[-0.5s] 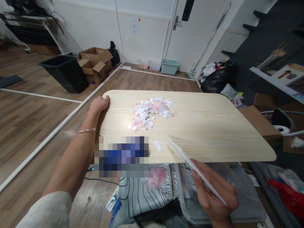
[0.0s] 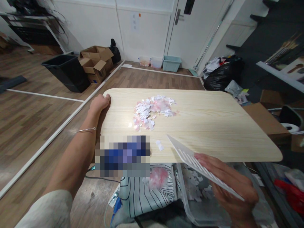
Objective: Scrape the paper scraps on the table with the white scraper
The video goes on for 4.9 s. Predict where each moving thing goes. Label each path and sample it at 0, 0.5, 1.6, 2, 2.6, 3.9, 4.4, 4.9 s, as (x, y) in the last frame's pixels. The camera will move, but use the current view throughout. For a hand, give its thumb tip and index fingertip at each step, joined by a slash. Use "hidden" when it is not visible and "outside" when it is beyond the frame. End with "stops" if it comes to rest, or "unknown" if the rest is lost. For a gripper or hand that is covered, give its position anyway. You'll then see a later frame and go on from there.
white slotted plastic scraper: (197, 165) (192, 165) (195, 185) (194, 190) (192, 184) (185, 112) (178, 124) (174, 124)
small white paper scrap: (159, 145) (159, 145) (157, 156) hidden hidden hidden hidden hidden
right hand: (206, 172)/(199, 163) (201, 170)/(193, 162) (215, 204)/(195, 178) (219, 208)/(195, 182) (209, 200)/(193, 180) (182, 116)/(178, 115) (188, 122)/(178, 121) (184, 124)/(175, 121)

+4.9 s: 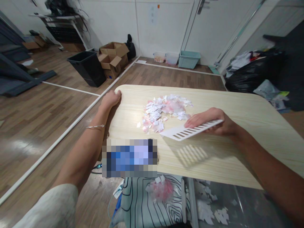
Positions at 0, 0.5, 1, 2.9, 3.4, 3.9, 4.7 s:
white slotted plastic scraper: (190, 131) (198, 139) (202, 141) (201, 142) (241, 167) (230, 149) (214, 148)
right hand: (203, 133)/(191, 128) (216, 137)/(198, 134) (223, 137)/(203, 136) (219, 140)/(205, 138) (255, 161)/(237, 161) (240, 144)/(238, 139) (171, 194)/(166, 199)

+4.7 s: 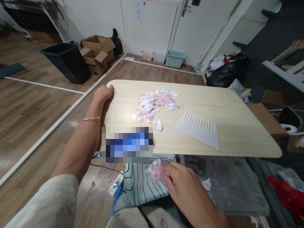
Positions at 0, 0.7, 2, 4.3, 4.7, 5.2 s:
right hand: (167, 170)/(163, 175) (159, 161)/(157, 163) (168, 168)/(169, 173) (174, 158)/(173, 159) (148, 173)/(151, 171) (152, 172)/(149, 174)

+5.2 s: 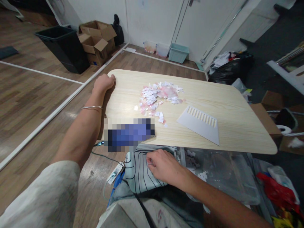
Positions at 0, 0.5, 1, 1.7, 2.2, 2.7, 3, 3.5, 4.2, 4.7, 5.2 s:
right hand: (152, 163)/(149, 165) (148, 163)/(149, 162) (158, 159)/(155, 162) (175, 160)/(169, 163) (155, 162)/(155, 161) (153, 160)/(154, 164) (148, 159)/(150, 164) (147, 155)/(150, 161) (154, 164)/(148, 160) (158, 159)/(157, 164) (157, 166)/(155, 168)

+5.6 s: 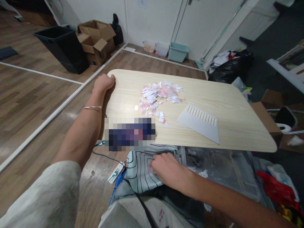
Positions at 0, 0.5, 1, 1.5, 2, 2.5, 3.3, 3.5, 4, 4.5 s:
right hand: (156, 167)/(156, 170) (155, 165)/(156, 167) (153, 162)/(158, 160) (151, 162)/(153, 163) (150, 164)/(152, 165) (152, 165)/(150, 171) (156, 157)/(159, 160) (155, 157)/(158, 158) (159, 157)/(160, 165) (160, 158)/(157, 164)

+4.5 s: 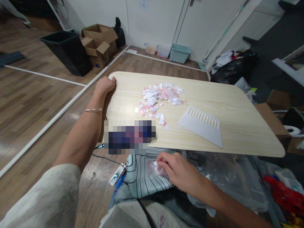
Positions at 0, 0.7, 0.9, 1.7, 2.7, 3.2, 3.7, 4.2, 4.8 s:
white slotted plastic scraper: (202, 125) (202, 125) (202, 125) (202, 125) (202, 125) (202, 125) (199, 124) (190, 116) (190, 120)
right hand: (160, 162)/(157, 167) (161, 166)/(154, 168) (162, 167)/(153, 170) (165, 169)/(158, 167) (219, 166)/(211, 166) (206, 125)/(213, 112) (203, 117)/(200, 107) (204, 110)/(194, 117) (204, 111)/(192, 119)

